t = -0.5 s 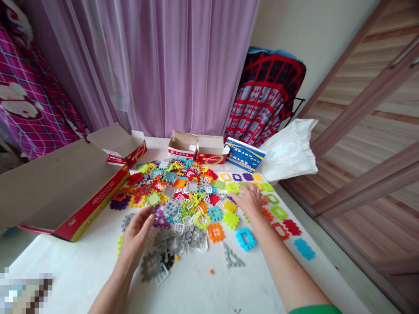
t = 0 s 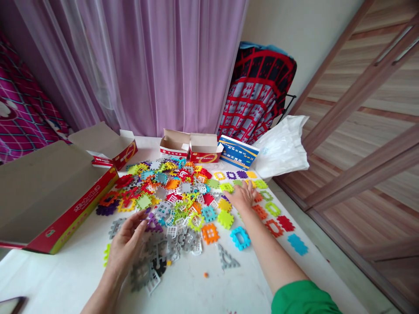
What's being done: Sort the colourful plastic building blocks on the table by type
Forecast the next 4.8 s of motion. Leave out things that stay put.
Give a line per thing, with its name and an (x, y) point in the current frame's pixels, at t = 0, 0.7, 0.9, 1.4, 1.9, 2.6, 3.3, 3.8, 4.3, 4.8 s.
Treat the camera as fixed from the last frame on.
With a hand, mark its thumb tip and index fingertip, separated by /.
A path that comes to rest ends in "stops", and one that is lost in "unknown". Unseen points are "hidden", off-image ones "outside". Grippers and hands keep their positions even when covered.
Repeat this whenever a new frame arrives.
lime green frame block: (107, 255) (107, 255) (107, 255) (112, 246) (189, 231) (210, 227) (282, 207) (277, 206) stops
left hand: (146, 219)/(144, 211) (101, 224)/(102, 215) (104, 230)/(104, 223) (121, 243)/(122, 243) (180, 222)/(187, 226) (204, 234)/(196, 238) (165, 227)/(161, 220) unknown
right hand: (227, 191)/(234, 188) (212, 202)/(211, 196) (193, 219)/(190, 214) (199, 232)/(194, 227) (199, 234)/(194, 236) (207, 243)/(210, 224) (277, 214)/(278, 207) (276, 211)/(277, 206) (279, 211)/(278, 205) (237, 218)/(232, 216)

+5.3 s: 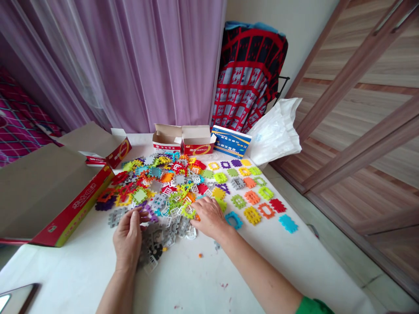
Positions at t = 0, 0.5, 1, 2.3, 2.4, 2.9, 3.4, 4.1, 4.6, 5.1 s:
lime green frame block: (189, 210) (236, 188) (266, 192) stops
grey perforated square block: hidden hidden hidden hidden hidden hidden hidden (190, 224) (213, 220) (195, 225)
left hand: (137, 210)/(141, 209) (137, 211)/(140, 210) (141, 210)/(144, 209) (141, 206)/(147, 205) (140, 208)/(147, 205) (161, 243)/(155, 223) (159, 234)/(155, 222) (157, 233)/(153, 221) (166, 244)/(165, 228) (130, 233)/(133, 221)
right hand: (192, 219)/(192, 211) (236, 196)/(236, 190) (270, 195)/(270, 189) (245, 222)/(240, 220) (246, 222)/(240, 219) (247, 226)/(242, 223) (186, 227)/(188, 216) (188, 228)/(191, 211) (212, 227)/(217, 209) (191, 229)/(197, 213)

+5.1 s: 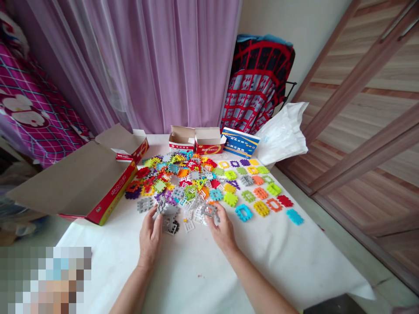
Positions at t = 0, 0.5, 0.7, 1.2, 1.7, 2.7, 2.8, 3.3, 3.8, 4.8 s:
grey perforated square block: (211, 213) (190, 200) (221, 219) (227, 220) (220, 212) (253, 181) (251, 180) stops
left hand: (159, 215)/(159, 207) (163, 216)/(162, 207) (195, 222)/(193, 212) (208, 220)/(205, 209) (210, 219)/(210, 210) (183, 222)/(187, 213) (176, 222)/(179, 212) stops
right hand: (208, 216)/(213, 204) (187, 207)/(193, 191) (219, 223)/(222, 210) (223, 223)/(232, 216) (218, 216)/(224, 209) (251, 186)/(257, 185) (250, 182)/(255, 181) (247, 180)/(253, 179) (245, 181)/(251, 179) (219, 221)/(221, 215)

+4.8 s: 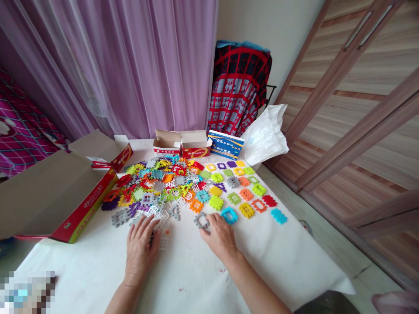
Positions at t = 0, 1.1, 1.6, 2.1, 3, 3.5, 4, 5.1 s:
grey window block: hidden hidden hidden hidden hidden (207, 223) (230, 199) (236, 189)
grey perforated square block: hidden hidden (181, 219) (177, 224) (181, 225) (186, 227) (184, 223) (184, 223)
left hand: (155, 231)/(159, 221) (156, 230)/(159, 220) (155, 229)/(156, 220) (156, 230)/(159, 220) (177, 236)/(174, 223) (184, 234)/(182, 221) (182, 231)/(179, 219) (182, 231)/(178, 219)
right hand: (204, 227)/(206, 221) (232, 184)/(235, 183) (185, 226)/(189, 220) (175, 235)/(181, 227) (206, 232)/(206, 227) (208, 228)/(208, 219) (226, 197)/(227, 196) (230, 193)/(235, 186)

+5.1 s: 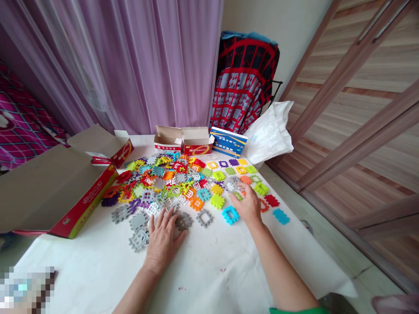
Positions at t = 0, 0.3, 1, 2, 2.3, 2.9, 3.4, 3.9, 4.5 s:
grey window block: (238, 188) (207, 218) stops
grey perforated square block: (184, 222) (184, 221) (182, 221) (191, 227) (196, 232) (240, 179) (236, 180) stops
left hand: (182, 230)/(179, 217) (181, 230)/(178, 218) (181, 229)/(176, 216) (182, 233)/(185, 228) (181, 232)/(187, 227) (179, 227)/(184, 213) (179, 227)/(185, 217) (178, 227)/(185, 217) (173, 225)/(180, 218)
right hand: (232, 192)/(237, 185) (212, 224)/(216, 216) (207, 225)/(210, 219) (202, 225)/(191, 222) (194, 240)/(191, 228) (240, 181)/(245, 178) (235, 183)/(240, 179) (235, 183)/(239, 179) (201, 193)/(197, 190)

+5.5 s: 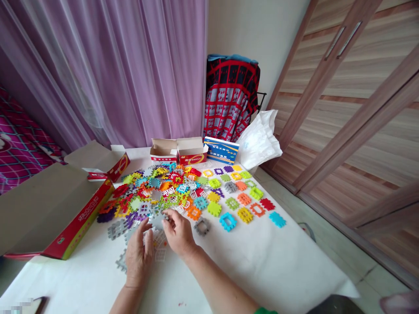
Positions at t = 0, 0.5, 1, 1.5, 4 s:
grey solid square block: (159, 222) (160, 227) (160, 227) (163, 221) (201, 166)
left hand: (150, 231)/(150, 220) (153, 231)/(149, 230) (153, 231)/(152, 231) (155, 230)/(154, 230) (159, 235)/(161, 233)
right hand: (163, 221)/(160, 211) (158, 240)/(160, 215) (161, 238)/(162, 220) (164, 232)/(166, 220) (209, 163)/(207, 166)

